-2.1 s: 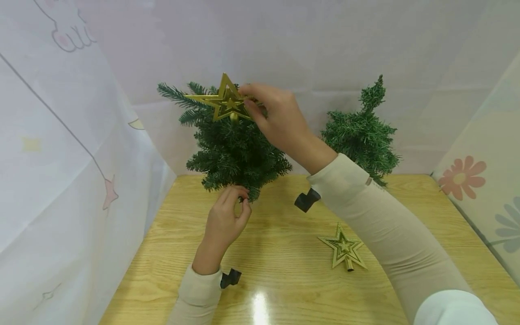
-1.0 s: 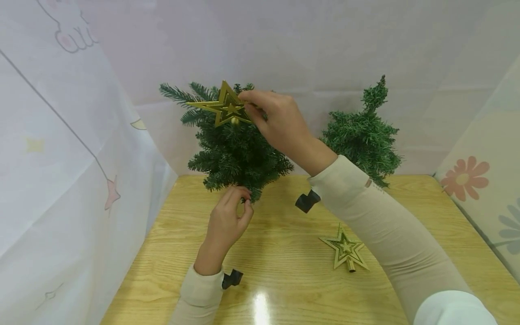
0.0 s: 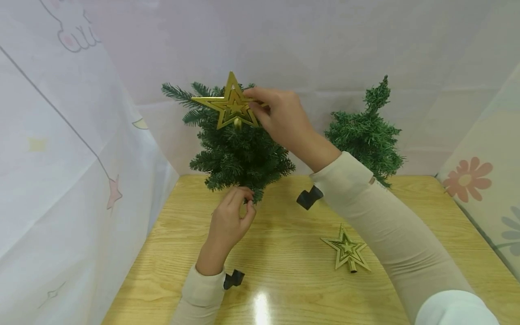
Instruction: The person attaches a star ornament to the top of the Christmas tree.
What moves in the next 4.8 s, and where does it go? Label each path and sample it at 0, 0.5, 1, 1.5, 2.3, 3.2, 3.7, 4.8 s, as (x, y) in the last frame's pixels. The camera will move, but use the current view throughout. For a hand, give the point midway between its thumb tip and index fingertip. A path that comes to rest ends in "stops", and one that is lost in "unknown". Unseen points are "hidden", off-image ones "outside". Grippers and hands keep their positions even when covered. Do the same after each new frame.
right hand: (239, 100) (240, 99) (242, 94) (245, 97) (240, 99) (236, 99) (236, 102) (246, 90)

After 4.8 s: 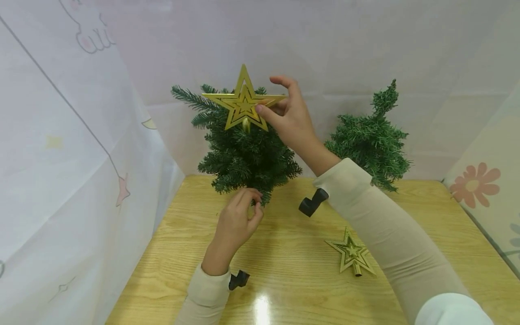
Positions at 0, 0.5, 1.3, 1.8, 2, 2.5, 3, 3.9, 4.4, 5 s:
right hand: (256, 93) (252, 104) (249, 104) (250, 104) (248, 104) (249, 103) (252, 105) (254, 104) (256, 103) (277, 101)

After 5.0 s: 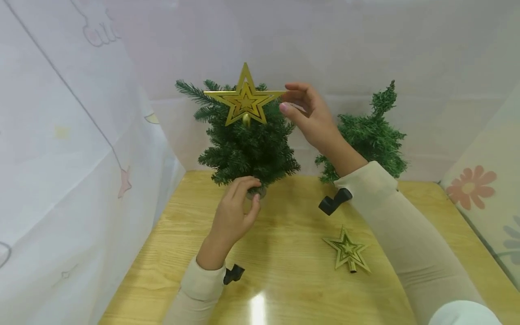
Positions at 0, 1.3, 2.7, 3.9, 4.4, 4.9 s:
left hand: (253, 189) (294, 203) (313, 201) unknown
right hand: (277, 98) (354, 169) (356, 205) (356, 207) (351, 209) (349, 211)

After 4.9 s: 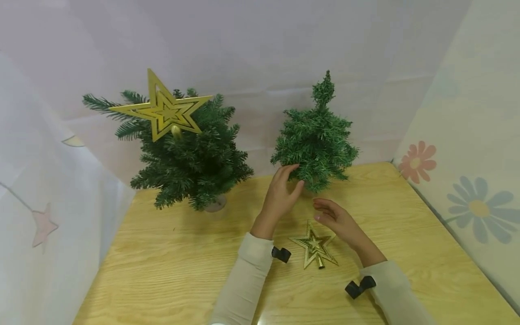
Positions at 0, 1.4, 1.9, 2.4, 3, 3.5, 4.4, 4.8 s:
right hand: (309, 208) (308, 238) (309, 243) (310, 244) (310, 244) (309, 238) stops

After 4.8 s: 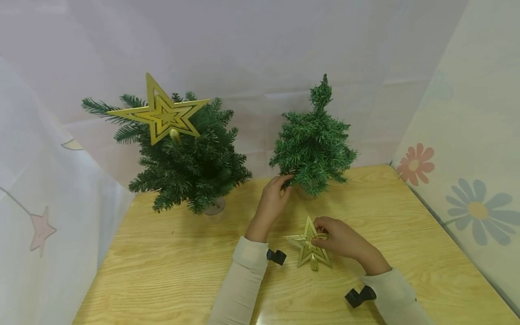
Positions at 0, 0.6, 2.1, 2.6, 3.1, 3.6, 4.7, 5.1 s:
gold star tree topper: (311, 242) (311, 238) (311, 235) (312, 234) (312, 231) (313, 228) (322, 218) (325, 216)
right hand: (307, 240) (308, 237) (308, 240) (307, 239) (306, 237) (308, 233) (317, 225) (319, 223)

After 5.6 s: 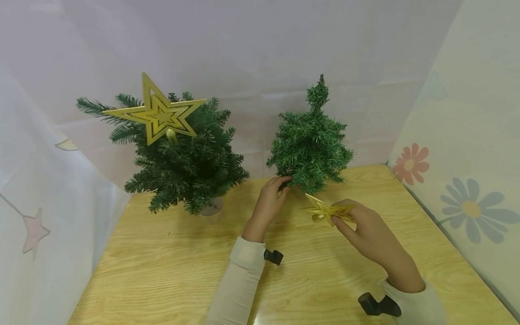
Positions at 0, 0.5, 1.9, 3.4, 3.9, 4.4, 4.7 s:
gold star tree topper: (328, 211) (335, 205) (338, 190) (342, 151) (341, 143) (343, 128) (344, 124)
right hand: (324, 215) (329, 210) (331, 196) (338, 157) (337, 147) (339, 132) (341, 128)

